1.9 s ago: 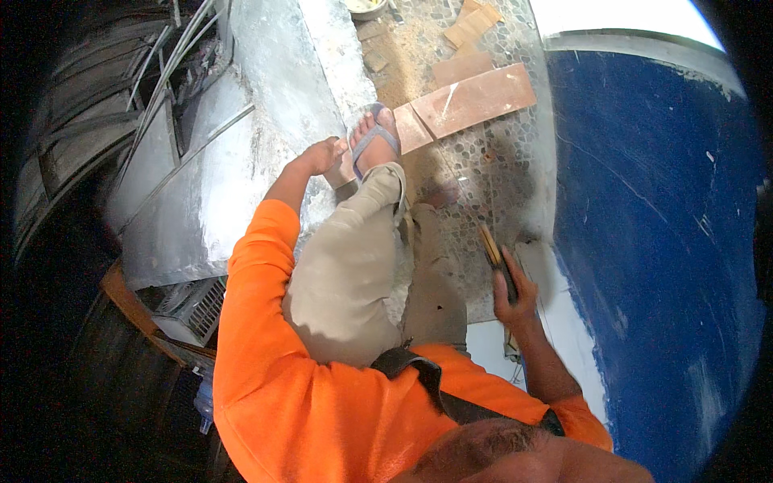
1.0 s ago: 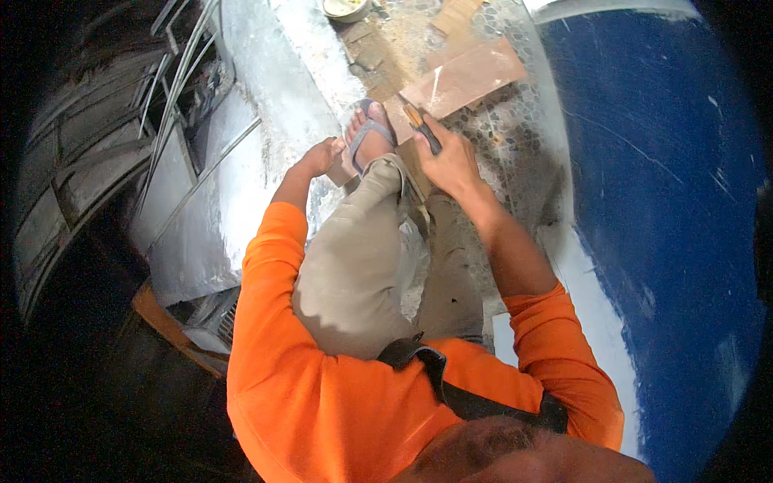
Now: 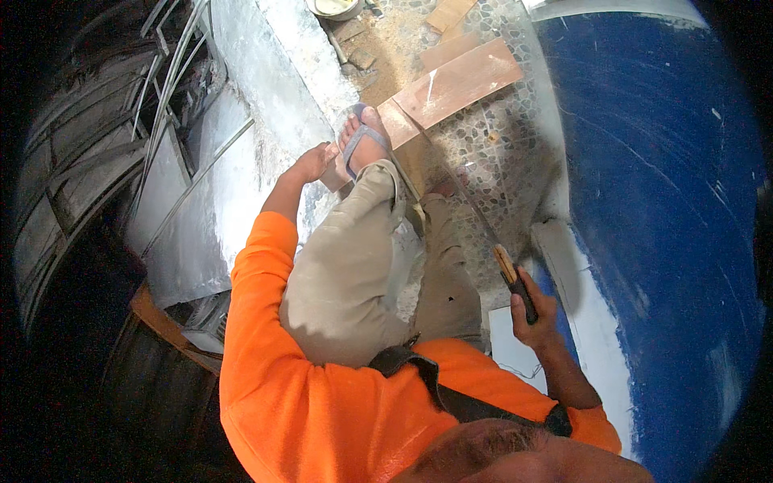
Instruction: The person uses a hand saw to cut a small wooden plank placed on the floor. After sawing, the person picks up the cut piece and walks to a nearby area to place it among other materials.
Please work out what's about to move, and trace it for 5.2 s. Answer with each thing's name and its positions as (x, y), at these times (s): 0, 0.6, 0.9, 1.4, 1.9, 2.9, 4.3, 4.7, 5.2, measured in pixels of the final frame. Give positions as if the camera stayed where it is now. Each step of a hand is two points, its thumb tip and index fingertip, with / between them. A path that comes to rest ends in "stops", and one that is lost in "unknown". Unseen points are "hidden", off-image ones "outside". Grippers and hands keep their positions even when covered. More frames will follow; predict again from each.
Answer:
hand saw with orange and black handle: (477, 215) (476, 209) (430, 133) (517, 193) (474, 130) (303, 37) (307, 51) stops
pinkish wooden plank: (386, 128) (387, 127) (389, 123) (383, 131) (361, 116) (271, 152) (536, 141) (486, 89) (437, 73)
left hand: (337, 151)/(329, 147) (336, 149)/(328, 146) (340, 145)/(332, 143) (338, 148)/(326, 143) (324, 131)/(312, 135) (274, 176)/(285, 175) (323, 113)/(303, 132) (350, 114)/(310, 128) (359, 121)/(312, 135)
right hand: (512, 291)/(516, 260) (508, 280)/(513, 250) (450, 173)/(453, 149) (523, 215)/(528, 199) (513, 173)/(511, 153) (303, 111)/(302, 78) (540, 159)/(545, 147) (488, 90)/(482, 85) (427, 74)/(425, 71)

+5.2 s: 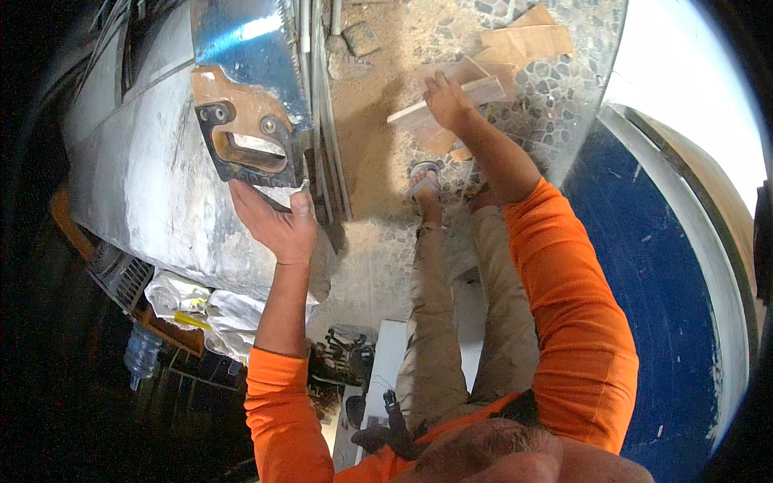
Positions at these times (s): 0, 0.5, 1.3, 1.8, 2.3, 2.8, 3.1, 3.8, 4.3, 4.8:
pinkish wooden plank: (444, 105) (451, 117) (467, 140) (470, 129) (470, 175) (500, 125) (542, 94) (530, 57) (527, 63) (528, 77)
pinkish wooden offcut: (437, 127) (452, 84) (468, 129) (464, 119) (472, 166) (502, 113) (540, 82) (524, 42) (519, 44) (519, 52)
brown wooden offcut: (489, 80) (483, 98) (473, 125) (463, 113) (470, 160) (495, 104) (524, 78) (513, 49) (508, 51) (512, 56)
tan wooden offcut: (444, 141) (444, 141) (444, 141) (437, 114) (461, 154) (491, 95) (516, 69) (500, 41) (492, 44) (492, 57)
pair of light tan plywood offcuts: (527, 42) (527, 42) (527, 42) (527, 42) (527, 42) (527, 42) (527, 42) (514, 34) (484, 41) (488, 45)
left hand: (304, 190)/(232, 182) (314, 196)/(237, 189) (313, 198)/(238, 189) (311, 195)/(235, 185) (309, 198)/(236, 190) (313, 185)/(241, 180) (314, 182)/(241, 172) (309, 216)/(240, 202) (308, 219)/(238, 205) (297, 228)/(233, 215)
right hand: (432, 102)/(431, 94) (473, 113)/(467, 95) (493, 150)/(491, 122) (450, 123)/(441, 112) (493, 177)/(484, 149) (529, 137)/(526, 106) (553, 102)/(543, 71) (528, 67)/(508, 27) (540, 87)/(514, 42) (536, 93)/(524, 46)

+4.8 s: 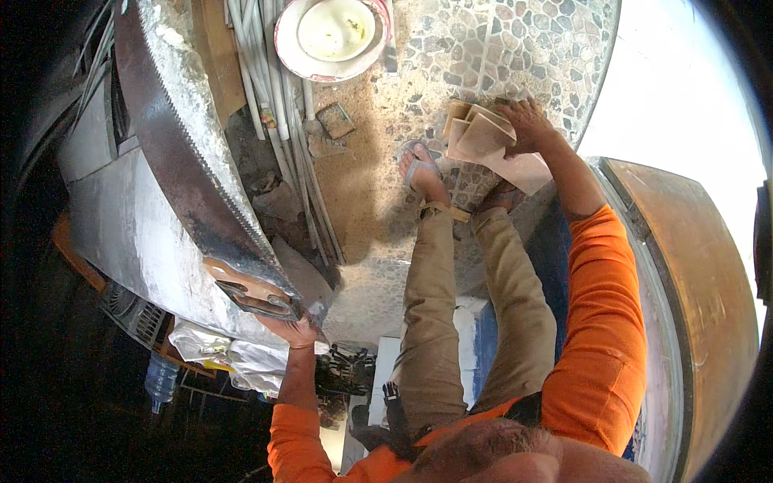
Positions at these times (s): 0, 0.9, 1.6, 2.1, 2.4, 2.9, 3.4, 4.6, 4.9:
pinkish wooden plank: (495, 159) (479, 181) (426, 127) (322, 140) (300, 114) (334, 112) (334, 112) hidden hidden
pinkish wooden offcut: (487, 138) (478, 166) (427, 114) (330, 126) hidden hidden hidden hidden hidden
brown wooden offcut: (486, 122) (478, 154) (425, 104) (326, 118) hidden hidden hidden hidden hidden
tan wooden offcut: (465, 128) (459, 150) (420, 96) (320, 111) hidden hidden hidden hidden hidden
pair of light tan plywood offcuts: (461, 114) (461, 139) (421, 88) (320, 104) hidden hidden hidden hidden hidden
left hand: (301, 315)/(249, 299) (306, 316)/(251, 299) (310, 311)/(251, 295) (311, 308)/(258, 292) (314, 312)/(258, 298) (319, 300)/(259, 295) (346, 316)/(285, 290) unknown
right hand: (508, 159)/(499, 108) (494, 189)/(490, 140) (451, 132)/(435, 89) (345, 142)/(328, 95) (331, 102)/(325, 79) (434, 168)/(433, 140) (585, 317)/(587, 279) unknown

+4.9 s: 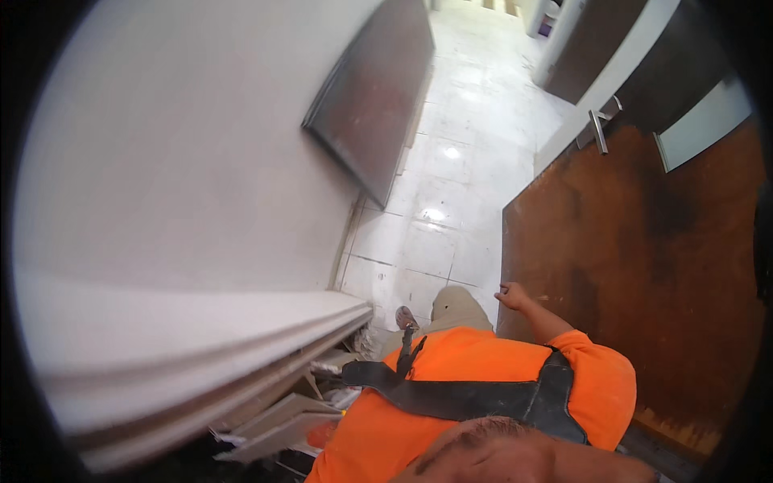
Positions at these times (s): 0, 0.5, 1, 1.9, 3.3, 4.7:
left hand: (384, 322)/(372, 325) (401, 219)/(387, 226) (408, 109)/(395, 119) (498, 299)/(505, 308) (235, 368)/(226, 373) (223, 370)/(202, 382)
right hand: (497, 295)/(504, 285) (507, 254)/(514, 253) (516, 154)/(521, 154) (451, 168)/(444, 165) unknown

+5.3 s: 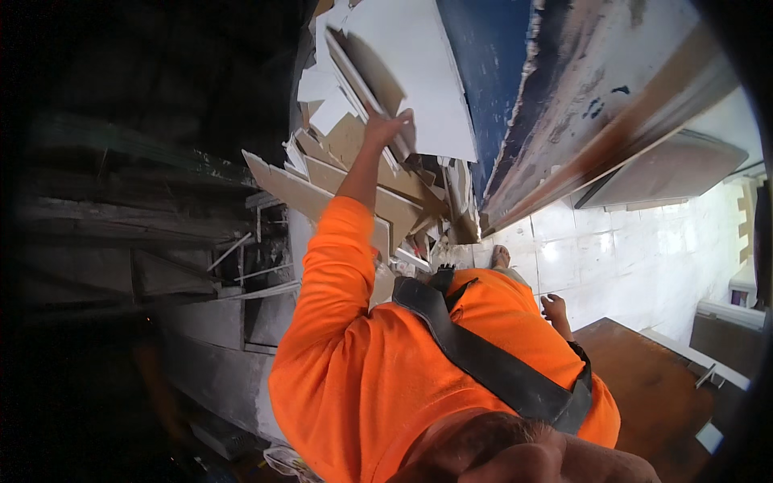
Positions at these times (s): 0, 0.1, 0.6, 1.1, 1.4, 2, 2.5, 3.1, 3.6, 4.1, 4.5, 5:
large white gypsum board: (423, 75) (443, 83) (417, 74) (366, 84) (364, 95) (381, 118) (458, 115) hidden hidden hidden hidden hidden
bunch of narrow gypsum board scraps: (364, 91) (381, 87) (377, 93) (372, 95) (368, 97) (362, 99) (390, 99) hidden hidden hidden hidden hidden
dark red-brown wooden panel: (667, 171) (667, 171) (667, 171) (667, 171) (667, 171) (667, 171) (667, 171) (667, 171) (667, 171) (692, 190) (685, 172) (691, 172)
left hand: (402, 118)/(364, 104) (441, 140)/(399, 105) (433, 146)/(404, 114) (408, 152)/(393, 135) (415, 154)/(411, 142) (431, 154)/(392, 126) (450, 155)/(420, 116) (455, 260)/(436, 244) (636, 187)/(634, 172) (687, 144)/(689, 128) (684, 143)/(684, 129) (690, 155)/(687, 138)
right hand: (541, 296)/(547, 294) (548, 294)/(555, 292) (552, 282)/(559, 280) (540, 286)/(547, 283) (550, 282)/(557, 280) (550, 284)/(559, 280) (557, 309)/(565, 306) (618, 318)/(621, 318) (643, 301)/(643, 303) (642, 315)/(639, 320) (695, 297)/(692, 303) (714, 237)/(712, 237)

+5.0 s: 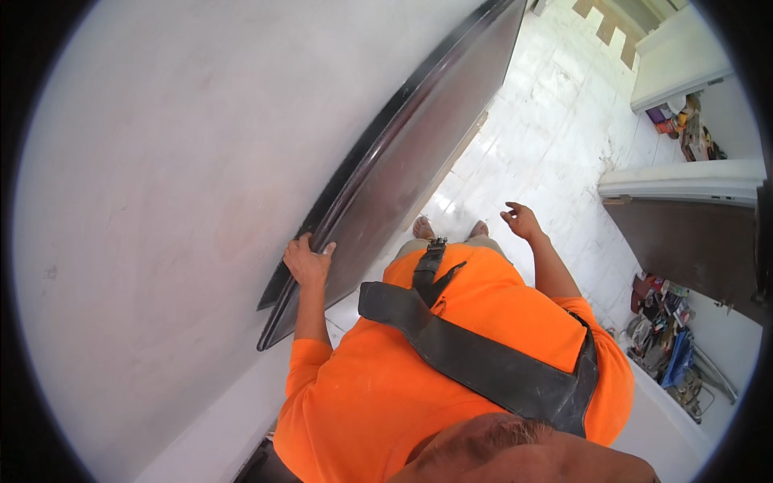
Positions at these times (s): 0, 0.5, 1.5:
dark red-brown wooden panel: (405, 169) (433, 165) (457, 206)
left hand: (329, 247)/(306, 236) (358, 272)/(347, 258) (406, 308)/(404, 286)
right hand: (502, 214)/(508, 204) (491, 166)/(489, 168) (524, 152)/(503, 157)

